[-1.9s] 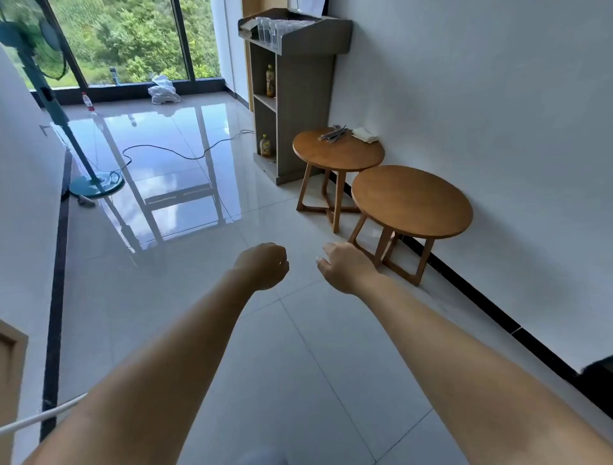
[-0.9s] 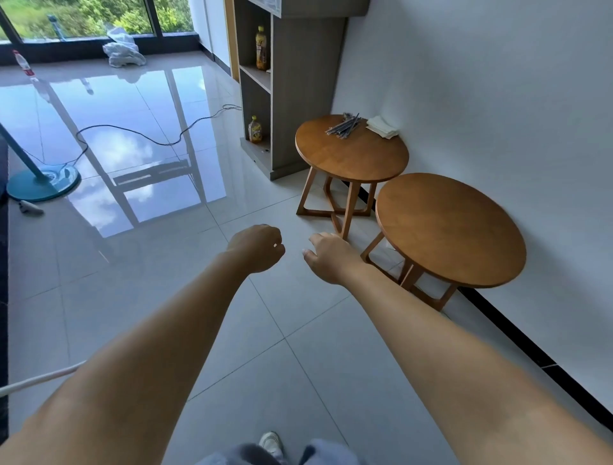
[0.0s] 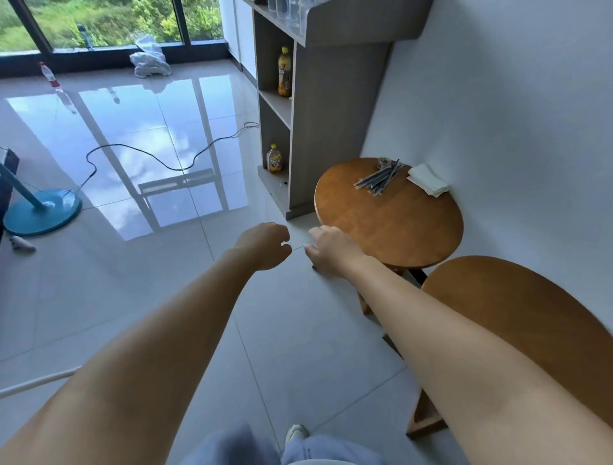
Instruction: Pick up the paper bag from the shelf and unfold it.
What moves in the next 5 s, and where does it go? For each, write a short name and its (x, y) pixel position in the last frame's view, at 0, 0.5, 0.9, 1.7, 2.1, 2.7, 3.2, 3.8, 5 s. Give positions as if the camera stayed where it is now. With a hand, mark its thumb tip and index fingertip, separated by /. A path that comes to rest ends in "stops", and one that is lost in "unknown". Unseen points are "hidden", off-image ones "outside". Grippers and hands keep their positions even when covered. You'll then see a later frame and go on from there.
brown paper bag: hidden hidden outside outside outside outside outside outside (224, 7)
left hand: (288, 240)/(287, 233) (266, 159)/(267, 157) (228, 109)/(231, 110) (235, 51)/(238, 56) (243, 22)/(248, 24) outside outside outside (213, 7)/outside
right hand: (309, 241)/(314, 239) (279, 162)/(285, 161) (248, 113)/(254, 119) (248, 62)/(253, 68) (246, 38)/(252, 42) outside outside outside outside/(244, 12)

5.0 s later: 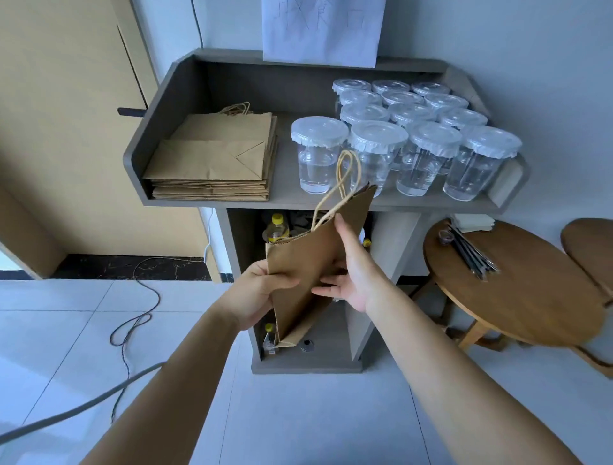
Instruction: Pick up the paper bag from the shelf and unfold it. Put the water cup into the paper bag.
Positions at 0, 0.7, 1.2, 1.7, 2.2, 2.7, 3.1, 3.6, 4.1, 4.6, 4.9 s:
brown paper bag: (311, 264) (415, 307) (421, 327) (407, 324) (411, 306) (439, 319) (502, 311) (564, 283) (548, 278) (568, 277) (563, 287)
left hand: (303, 285)/(314, 268) (475, 304)/(435, 279) (445, 322)/(447, 314) (383, 308)/(388, 319) (361, 293)/(361, 298) (384, 304)/(391, 317) (470, 289)/(465, 302) (533, 264)/(538, 271) (527, 252)/(521, 260) (544, 253)/(534, 261) (553, 249)/(550, 257)
right hand: (331, 213)/(323, 235) (432, 284)/(397, 278) (440, 326)/(433, 327) (447, 318)/(445, 325) (477, 303)/(472, 294) (497, 324)/(495, 325) unknown

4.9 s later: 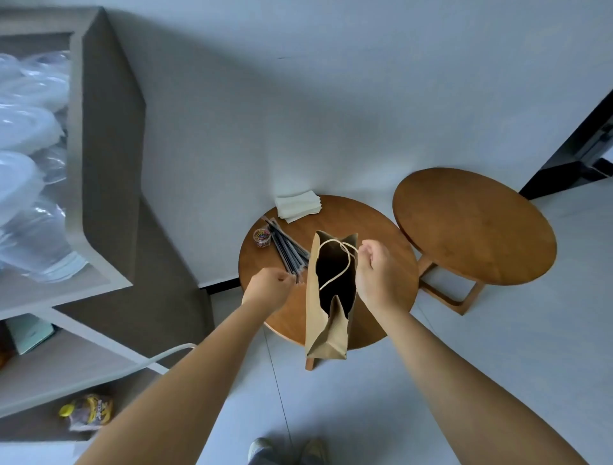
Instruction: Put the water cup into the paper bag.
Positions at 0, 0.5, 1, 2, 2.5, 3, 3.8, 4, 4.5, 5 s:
brown paper bag: (330, 295) (330, 295) (330, 295) (330, 295) (330, 295) (332, 298) (322, 286) (330, 287) (327, 282) (332, 278)
lidded clear water cup: (29, 225) (29, 225) outside (46, 309) (256, 325) (388, 255) (356, 197) (335, 214) (356, 248) (341, 267)
left hand: (292, 272)/(294, 281) (158, 320)/(167, 315) outside (57, 363)/(13, 298) (260, 381)/(251, 321) (338, 298)/(344, 298) (343, 304)/(306, 262) (340, 308)/(311, 256) (338, 289)/(309, 240) (344, 290)/(316, 239)
right hand: (367, 244)/(360, 242) (176, 304)/(179, 281) outside outside (220, 355)/(236, 252) (374, 258)/(381, 197) (345, 195)/(349, 148) (326, 217)/(331, 176) (352, 270)/(339, 230) (346, 288)/(325, 258)

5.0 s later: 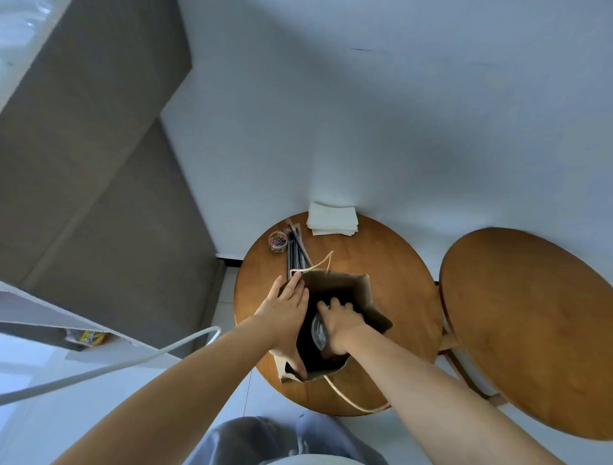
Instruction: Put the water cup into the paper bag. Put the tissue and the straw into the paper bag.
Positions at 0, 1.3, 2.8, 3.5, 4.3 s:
white tissue: (332, 218) (332, 218) (333, 217) (334, 218) (299, 213)
left hand: (311, 365)/(311, 284) (328, 247)/(308, 259) (297, 223)/(299, 226) (298, 227)/(301, 228) (300, 220)/(296, 209)
right hand: (324, 353)/(319, 304) (344, 250)/(351, 256) (316, 217)/(318, 222) (318, 223)/(315, 221) (306, 200)/(306, 200)

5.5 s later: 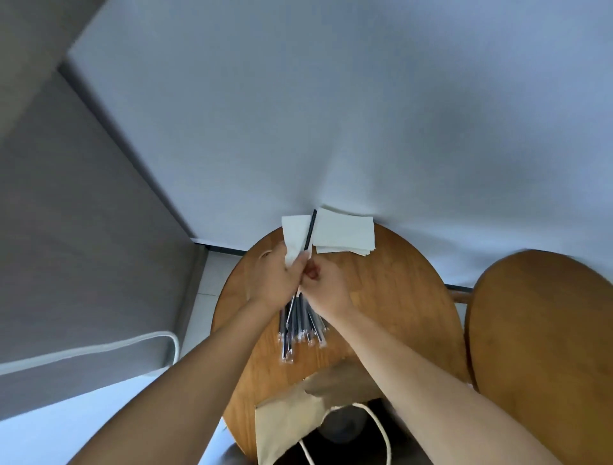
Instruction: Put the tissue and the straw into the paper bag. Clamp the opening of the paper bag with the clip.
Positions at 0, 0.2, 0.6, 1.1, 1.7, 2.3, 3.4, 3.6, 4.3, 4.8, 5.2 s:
brown paper bag: (330, 417) (330, 417) (330, 417) (330, 417) (328, 394) (334, 403) (330, 414) stops
white tissue: (297, 237) (319, 254) (381, 334) (411, 417) outside hidden hidden hidden hidden hidden hidden
wrapped black straw: (306, 247) (321, 276) (374, 341) (408, 423) outside hidden hidden hidden hidden hidden hidden
left hand: (303, 248)/(297, 252) (328, 275)/(319, 280) (370, 346)/(373, 317) (385, 421)/(361, 382) outside/(310, 422) outside/(289, 406) (303, 435)/(333, 421) (305, 412)/(321, 413) (284, 342)/(302, 336) (255, 271)/(265, 269) (243, 281)/(245, 289)
right hand: (298, 274)/(294, 278) (313, 304)/(312, 310) (377, 337)/(391, 286) (430, 408)/(441, 392) outside outside/(315, 447) (390, 435)/(397, 429) (396, 446)/(407, 436) (373, 352)/(363, 357) (270, 263)/(271, 262) (268, 266)/(264, 270)

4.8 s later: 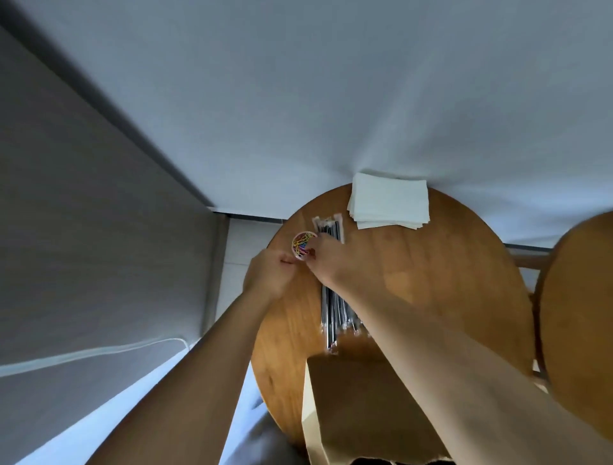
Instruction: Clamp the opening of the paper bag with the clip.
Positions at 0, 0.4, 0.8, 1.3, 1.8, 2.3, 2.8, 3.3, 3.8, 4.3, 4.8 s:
brown paper bag: (369, 412) (369, 412) (369, 412) (369, 412) (383, 414) (381, 406) (381, 409) (375, 405) (368, 397) (402, 390) (496, 268)
small paper clip: hidden hidden (310, 247) (437, 356) (444, 417) outside outside (428, 456) (420, 461) (493, 442) (602, 267)
left hand: (289, 262)/(299, 257) (275, 270)/(278, 279) (291, 279)/(299, 282) (357, 395)/(365, 373) outside/(430, 449) outside outside (422, 460)/outside (402, 458)/(384, 442) (463, 444)/(436, 416) (561, 265)/(546, 263)
right hand: (305, 248)/(305, 246) (301, 250)/(297, 254) (314, 244)/(307, 248) (458, 371)/(434, 367) outside outside outside outside outside (545, 453)/outside outside

